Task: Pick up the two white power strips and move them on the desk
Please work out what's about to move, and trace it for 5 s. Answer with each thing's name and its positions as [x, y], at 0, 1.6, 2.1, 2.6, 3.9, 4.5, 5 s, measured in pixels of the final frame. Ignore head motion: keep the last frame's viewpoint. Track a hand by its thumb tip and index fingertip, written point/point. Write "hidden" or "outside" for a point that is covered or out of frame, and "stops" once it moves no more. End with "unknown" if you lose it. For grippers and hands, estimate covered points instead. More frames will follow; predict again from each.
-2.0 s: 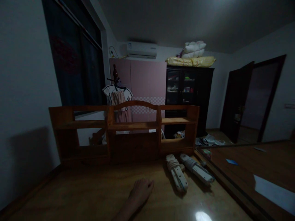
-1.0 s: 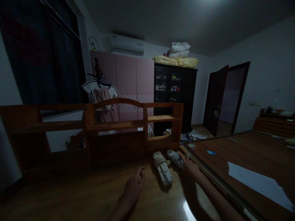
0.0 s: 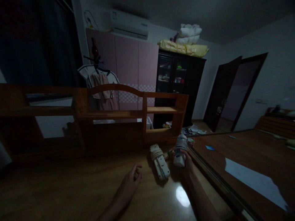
white power strip with grey cord: hidden [185, 151] [186, 150] [186, 151] [179, 152] stops
white power strip with cream cord and red switch: [159, 162] [159, 162] [159, 162] [160, 162] [110, 171] [114, 176] [115, 176]
left hand: [141, 172]/[141, 168] [142, 174]/[143, 171] [144, 167]/[144, 167] [170, 161]/[152, 150] [104, 162]/[116, 157] [108, 162]/[120, 161] [112, 164]/[123, 166]

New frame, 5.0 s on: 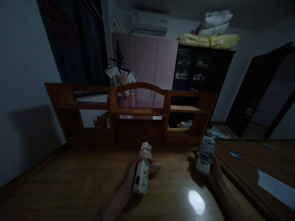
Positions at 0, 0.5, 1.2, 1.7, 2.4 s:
left hand: [141, 155]/[150, 159] [143, 157]/[149, 160] [144, 159]/[150, 165] [143, 155]/[152, 161] [137, 154]/[150, 158]

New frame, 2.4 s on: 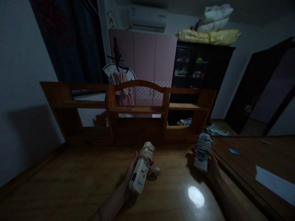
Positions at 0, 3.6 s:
white power strip with grey cord: [203, 152] [163, 206]
white power strip with cream cord and red switch: [142, 167] [86, 215]
left hand: [136, 152]/[149, 155] [90, 200]/[90, 190]
right hand: [205, 151]/[198, 148] outside/[169, 188]

